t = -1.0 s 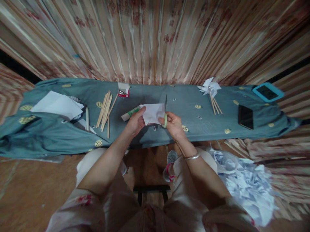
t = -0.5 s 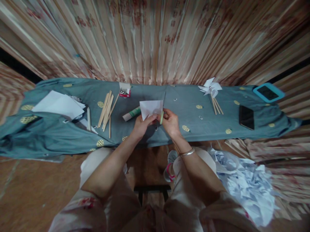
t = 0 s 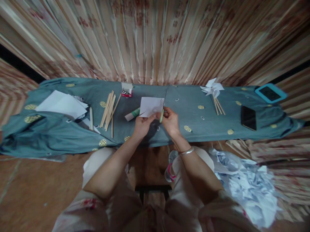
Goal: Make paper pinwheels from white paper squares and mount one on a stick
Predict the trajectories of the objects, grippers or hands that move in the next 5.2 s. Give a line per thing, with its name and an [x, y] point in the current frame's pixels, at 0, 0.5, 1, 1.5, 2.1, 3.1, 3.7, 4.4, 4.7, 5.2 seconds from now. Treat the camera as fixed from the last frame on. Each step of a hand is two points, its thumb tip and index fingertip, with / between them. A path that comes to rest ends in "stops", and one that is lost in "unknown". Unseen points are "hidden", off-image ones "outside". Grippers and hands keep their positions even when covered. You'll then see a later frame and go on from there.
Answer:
white paper square: [152, 106] [142, 102] [139, 100] [142, 100] [144, 101] [143, 102] [143, 102] [145, 103] stops
scissors with pale green handles: [163, 110] [155, 118] [154, 122] [154, 121] stops
left hand: [158, 115]/[154, 114] [143, 107]/[139, 107] [143, 104]/[140, 102] [145, 105]/[142, 105] [146, 107]/[143, 106] [146, 108]/[144, 109] [146, 108]/[144, 108] [148, 109]/[145, 110] stops
right hand: [155, 113]/[157, 109] [149, 121]/[150, 120] [151, 129]/[150, 127] [152, 128]/[151, 127] stops

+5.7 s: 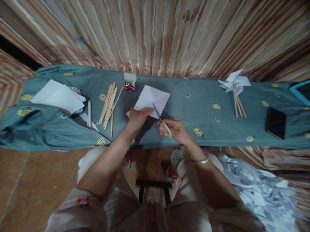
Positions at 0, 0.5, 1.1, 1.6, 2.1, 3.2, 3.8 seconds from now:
white paper square: [152, 101] [152, 101] [152, 101] [152, 100] [152, 100] [158, 108] [161, 117]
scissors with pale green handles: [161, 121] [162, 121] [161, 120] [161, 120] [162, 121] [195, 105] [183, 98]
left hand: [155, 109]/[151, 108] [155, 109]/[151, 109] [155, 108]/[151, 108] [155, 109]/[151, 108] [155, 108]/[151, 106] [155, 113]/[152, 111] [158, 121]/[157, 120]
right hand: [158, 129]/[157, 127] [158, 128]/[157, 128] [158, 128]/[157, 127] [158, 129]/[157, 127] [157, 129]/[157, 127] [176, 110]/[185, 103] [168, 104]/[175, 99]

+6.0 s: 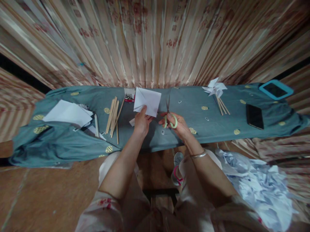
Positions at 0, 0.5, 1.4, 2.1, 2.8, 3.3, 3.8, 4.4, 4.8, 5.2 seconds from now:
scissors with pale green handles: [169, 113] [159, 125] [159, 125] [158, 125] [159, 124] stops
left hand: [147, 104]/[148, 105] [142, 101]/[146, 103] [144, 103]/[148, 106] [145, 103]/[148, 106] [147, 105]/[150, 107] stops
right hand: [166, 115]/[162, 117] [155, 130]/[154, 131] [153, 133]/[154, 130] [153, 134]/[154, 130] [153, 133]/[154, 129] [153, 133]/[155, 130] stops

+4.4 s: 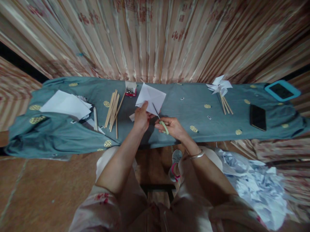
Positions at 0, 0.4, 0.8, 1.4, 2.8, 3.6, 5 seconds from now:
white paper square: [151, 99] [151, 98] [151, 99] [151, 99] [150, 100] [159, 107] [142, 97]
scissors with pale green handles: [160, 120] [160, 119] [161, 119] [161, 119] [174, 109] [180, 104] [163, 118]
left hand: [149, 99]/[151, 103] [150, 100]/[152, 104] [150, 100]/[152, 104] [150, 99]/[152, 103] [148, 101]/[147, 102] [150, 102]/[155, 104] [138, 98]/[141, 99]
right hand: [154, 129]/[156, 125] [154, 127]/[156, 125] [154, 127]/[157, 126] [153, 127]/[158, 126] [167, 111]/[167, 114] [169, 106]/[172, 107] [156, 124]/[157, 123]

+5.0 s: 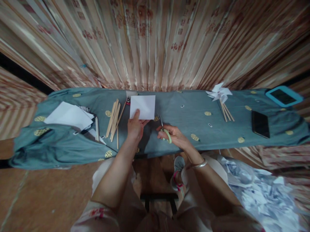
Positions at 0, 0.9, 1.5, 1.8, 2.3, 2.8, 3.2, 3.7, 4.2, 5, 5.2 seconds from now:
white paper square: [143, 107] [147, 110] [148, 111] [149, 111] [148, 111] [148, 111] [150, 112] [151, 113] [152, 113] stops
left hand: [139, 109]/[141, 109] [143, 111]/[144, 109] [145, 112]/[147, 111] [145, 112]/[147, 111] [145, 112]/[146, 111] [145, 111]/[145, 111] [146, 114]/[148, 113] [147, 113]/[149, 113] [149, 114]/[150, 115] stops
right hand: [157, 135]/[158, 133] [158, 141]/[159, 140] [158, 140]/[160, 140] [159, 140]/[160, 140] [158, 141]/[160, 140] [158, 142]/[160, 139] [159, 141]/[160, 139] stops

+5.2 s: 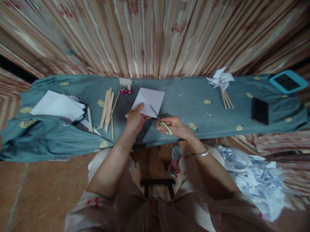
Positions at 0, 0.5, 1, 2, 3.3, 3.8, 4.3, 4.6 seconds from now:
white paper square: [149, 102] [149, 102] [149, 101] [144, 100] [160, 114] stops
scissors with pale green handles: [160, 120] [161, 120] [161, 120] [172, 123] [180, 110] [181, 110] [181, 113] [180, 109]
green and white glue stick: [126, 116] [126, 116] [126, 116] hidden [143, 109] [139, 108] [144, 111] [151, 118]
left hand: [144, 104]/[146, 104] [144, 103]/[146, 104] [146, 103]/[146, 103] [141, 100]/[141, 99] [148, 112]/[145, 100] [138, 113]/[137, 107] [144, 110]/[144, 112] [150, 113]/[153, 116]
right hand: [155, 130]/[158, 129] [154, 129]/[158, 128] [155, 129]/[159, 128] [166, 131]/[170, 128] [182, 118]/[182, 108] [182, 118]/[183, 108] [183, 115]/[184, 114] [160, 112]/[160, 111]

